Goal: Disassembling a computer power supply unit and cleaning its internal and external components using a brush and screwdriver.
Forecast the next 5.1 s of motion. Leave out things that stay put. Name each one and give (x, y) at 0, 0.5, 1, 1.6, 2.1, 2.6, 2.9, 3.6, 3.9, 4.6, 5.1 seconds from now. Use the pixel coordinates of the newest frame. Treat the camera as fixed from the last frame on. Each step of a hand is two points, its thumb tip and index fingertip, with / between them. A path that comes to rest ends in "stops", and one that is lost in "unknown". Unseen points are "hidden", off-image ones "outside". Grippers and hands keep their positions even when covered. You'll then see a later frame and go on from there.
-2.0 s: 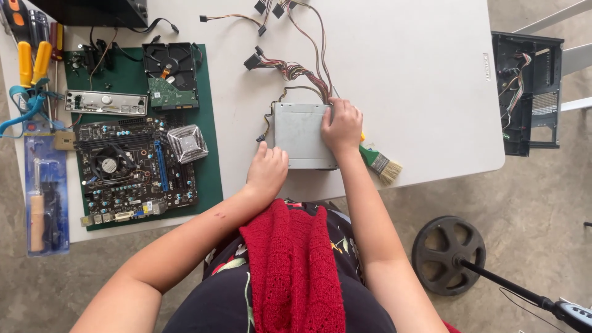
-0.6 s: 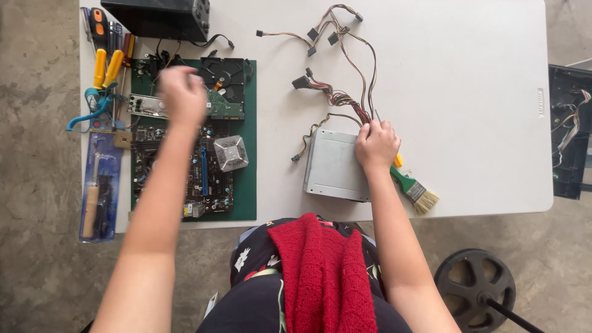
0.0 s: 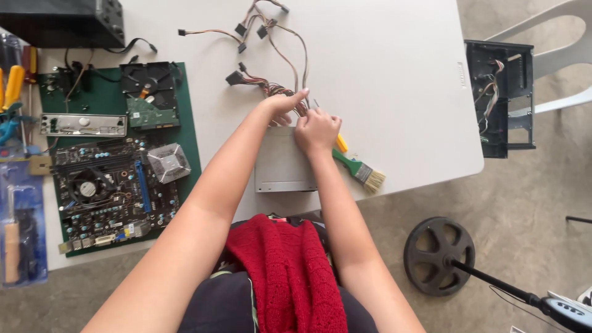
grey metal power supply cover: (285, 159) (289, 163) (286, 156) (287, 158) (290, 161) (360, 199) (415, 213) (398, 167) (359, 187) (337, 162) (343, 149)
power supply unit with cables: (286, 162) (286, 167) (285, 160) (287, 162) (287, 162) (286, 162) (283, 160) (268, 113) (269, 106) stops
green-handled paintbrush: (358, 170) (358, 170) (358, 170) (358, 170) (358, 170) (358, 170) (358, 170) (358, 170) (358, 170) (359, 157) (381, 140)
left hand: (309, 87)/(293, 110) (292, 96)/(286, 98) (288, 81)/(274, 99) (253, 138)/(252, 145) (258, 149)/(241, 139) (291, 205)/(288, 140) (287, 198)/(294, 149) (307, 153)/(301, 120) (325, 175)/(313, 160) (353, 176)/(308, 149) (361, 170)/(314, 145)
right hand: (303, 117)/(306, 121) (298, 122)/(302, 121) (320, 118)/(323, 112) (316, 132)/(320, 136) (317, 145)/(325, 136) (370, 219)/(408, 159) (423, 237)/(479, 208) (410, 188)/(447, 159) (381, 202)/(403, 183) (355, 167)/(358, 153) (383, 159)/(386, 150)

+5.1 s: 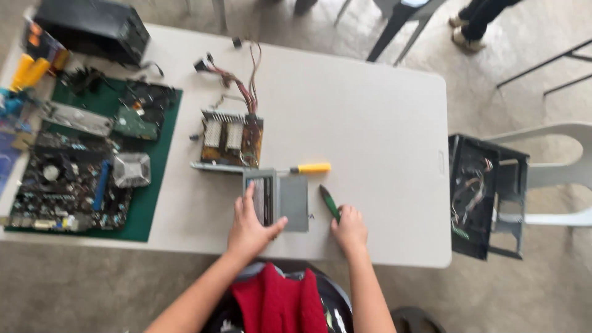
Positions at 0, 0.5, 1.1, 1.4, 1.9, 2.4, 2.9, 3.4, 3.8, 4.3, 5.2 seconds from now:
grey metal power supply cover: (276, 201) (284, 213) (295, 192) (295, 191) (296, 193) (306, 193) (309, 195) (297, 198) (310, 204) (315, 214) (320, 211)
green-handled paintbrush: (333, 206) (347, 221) (325, 189) (320, 190) (317, 189) (324, 216) (336, 220) (329, 185) (339, 201) (312, 190) (327, 188)
left hand: (286, 226)/(251, 190) (296, 225)/(254, 185) (295, 198)/(267, 160) (297, 198)/(268, 160) (298, 200)/(269, 161) (311, 206)/(282, 164) (314, 208)/(285, 165) (291, 199)/(267, 162) (296, 203)/(281, 182) (296, 205)/(289, 180) (298, 204)/(291, 179)
right hand: (336, 227)/(341, 218) (336, 220)/(340, 218) (316, 192)/(320, 189) (315, 192)/(315, 189) (311, 192)/(313, 187) (323, 215)/(321, 210) (333, 215)/(335, 212) (322, 188)/(324, 185) (330, 200)/(332, 198) (305, 193)/(306, 191) (321, 192)/(322, 190)

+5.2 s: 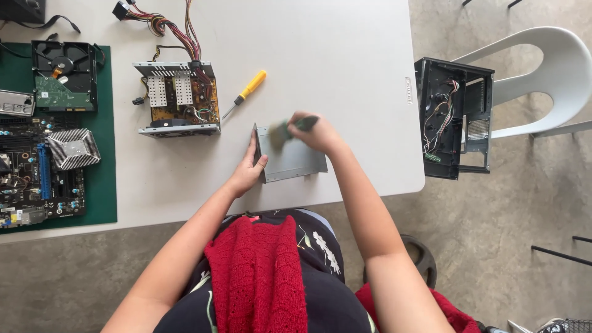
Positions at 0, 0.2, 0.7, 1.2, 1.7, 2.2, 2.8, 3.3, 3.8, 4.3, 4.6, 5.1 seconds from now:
grey metal power supply cover: (291, 155) (287, 150) (289, 150) (292, 146) (293, 151) (295, 150) (291, 149) (291, 148) (290, 137) (291, 150) stops
green-handled paintbrush: (292, 129) (294, 152) (308, 117) (277, 140) (289, 125) (283, 141) (288, 122) (282, 142) (278, 158) (289, 126) (284, 142) (291, 131)
right hand: (289, 134)/(289, 132) (294, 149)/(293, 144) (304, 127)/(301, 119) (272, 147)/(271, 141) (285, 132)/(282, 127) (279, 142)/(278, 138) (282, 132)/(281, 125) (279, 142)/(280, 141) (277, 156)/(274, 151) (283, 131)/(280, 123) (274, 139)/(273, 136) (284, 138)/(280, 131)

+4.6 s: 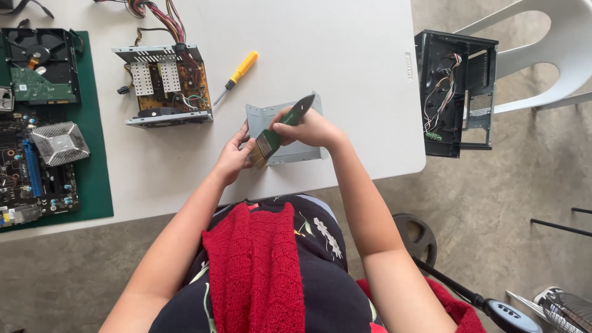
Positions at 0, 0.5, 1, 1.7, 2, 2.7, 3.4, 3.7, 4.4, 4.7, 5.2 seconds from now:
grey metal power supply cover: (287, 134) (289, 137) (292, 134) (299, 139) (294, 133) (311, 125) (269, 135) (266, 132) (297, 124) (291, 130) (292, 134)
green-handled paintbrush: (280, 131) (287, 119) (279, 137) (284, 126) (306, 132) (406, 152) (297, 151) (288, 159) (312, 140) (326, 162) (333, 140)
left hand: (258, 136)/(249, 117) (258, 135)/(251, 117) (266, 137)/(257, 116) (276, 138)/(265, 115) (274, 139)/(263, 115) (293, 142)/(287, 142) (213, 109)/(223, 124) (208, 110)/(221, 124) (255, 120)/(261, 109) (251, 131)/(254, 118) (256, 141)/(258, 128)
right hand: (270, 129)/(268, 125) (280, 127)/(275, 120) (277, 138)/(274, 130) (281, 130)/(279, 124) (297, 143)/(295, 137) (397, 155)/(395, 141) (301, 158)/(294, 153) (294, 158)/(289, 153) (312, 145)/(308, 136) (325, 166)/(318, 154) (328, 146)/(320, 138)

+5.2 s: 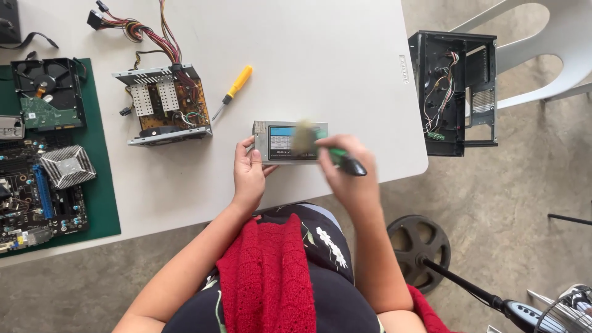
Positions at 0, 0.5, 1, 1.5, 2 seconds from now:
grey metal power supply cover: (290, 142) (290, 144) (288, 139) (308, 123) (276, 127)
green-handled paintbrush: (327, 148) (327, 144) (409, 153) (382, 155) (362, 139)
left hand: (255, 152)/(257, 139) (254, 149)/(257, 137) (324, 169)/(342, 125) (289, 149)/(286, 106) (260, 146)/(248, 101)
right hand: (323, 154)/(314, 146) (322, 147)/(315, 140) (404, 157)/(402, 152) (383, 156)/(378, 151) (368, 138)/(362, 132)

